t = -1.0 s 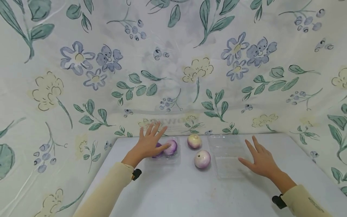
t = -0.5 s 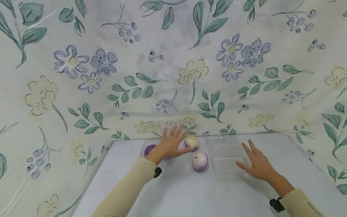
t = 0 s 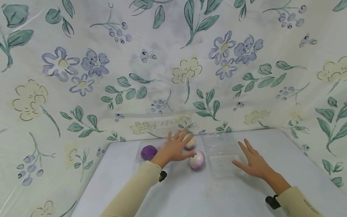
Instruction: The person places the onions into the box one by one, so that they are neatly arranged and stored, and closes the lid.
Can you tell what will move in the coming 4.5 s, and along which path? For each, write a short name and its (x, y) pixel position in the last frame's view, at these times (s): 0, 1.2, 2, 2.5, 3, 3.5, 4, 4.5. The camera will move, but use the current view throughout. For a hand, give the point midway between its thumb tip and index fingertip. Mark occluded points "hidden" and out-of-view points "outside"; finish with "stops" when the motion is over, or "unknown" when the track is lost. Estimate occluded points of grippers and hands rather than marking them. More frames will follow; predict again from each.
white and purple onion: (197, 160) (197, 160) (200, 159) (198, 160) (197, 163) (196, 157) (199, 154) (207, 152)
left hand: (186, 143) (194, 153) (195, 157) (193, 158) (191, 161) (191, 156) (195, 153) (203, 152)
right hand: (226, 150) (225, 156) stops

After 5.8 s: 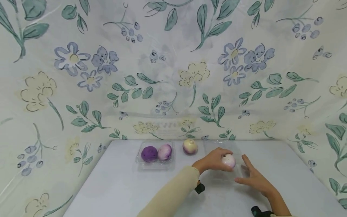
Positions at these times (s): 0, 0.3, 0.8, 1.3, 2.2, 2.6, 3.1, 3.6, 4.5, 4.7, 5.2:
white and purple onion: (228, 162) (229, 162) (235, 167) (236, 167) (238, 167) (231, 169) stops
left hand: (223, 161) (225, 161) (229, 166) (230, 166) (232, 165) (232, 163) (230, 158) (225, 150) (202, 141) (199, 140) (194, 138)

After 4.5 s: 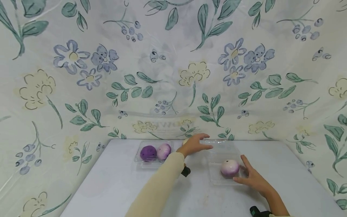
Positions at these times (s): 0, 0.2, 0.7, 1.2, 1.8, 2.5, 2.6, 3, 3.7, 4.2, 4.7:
pale yellow onion: (187, 143) (187, 143) (187, 143) (187, 143) (192, 146) (192, 148) (192, 148) (192, 148) (199, 136) (209, 140) (214, 150)
left hand: (202, 141) (198, 140) (193, 138) (189, 140) (187, 145) (187, 147) (187, 147) (187, 147) (196, 135) (205, 138) (210, 149)

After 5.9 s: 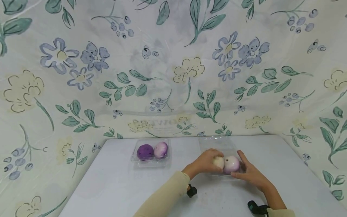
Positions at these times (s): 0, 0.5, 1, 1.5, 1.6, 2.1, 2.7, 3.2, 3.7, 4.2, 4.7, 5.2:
pale yellow onion: (217, 163) (217, 165) (217, 165) (210, 166) stops
left hand: (213, 163) (214, 165) (215, 163) (209, 149) (206, 145) (198, 140) (193, 141) (194, 142) (191, 143) (191, 141) (195, 142) (198, 147)

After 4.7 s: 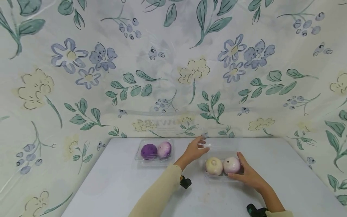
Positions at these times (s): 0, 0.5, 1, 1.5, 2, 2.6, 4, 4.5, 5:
white and purple onion: (232, 166) (232, 166) (232, 166) (232, 166) (232, 166) (232, 166) (215, 153) stops
pale yellow onion: (214, 166) (214, 166) (214, 166) (214, 166) (214, 166) (214, 166) (200, 154) (199, 152) (199, 151)
clear plastic clamshell box: (222, 165) (222, 164) (223, 165) (221, 164) (220, 164) (218, 164) (209, 153) stops
left hand: (199, 142) (202, 147) (204, 157) (201, 160) (197, 161) (195, 157) (189, 150) stops

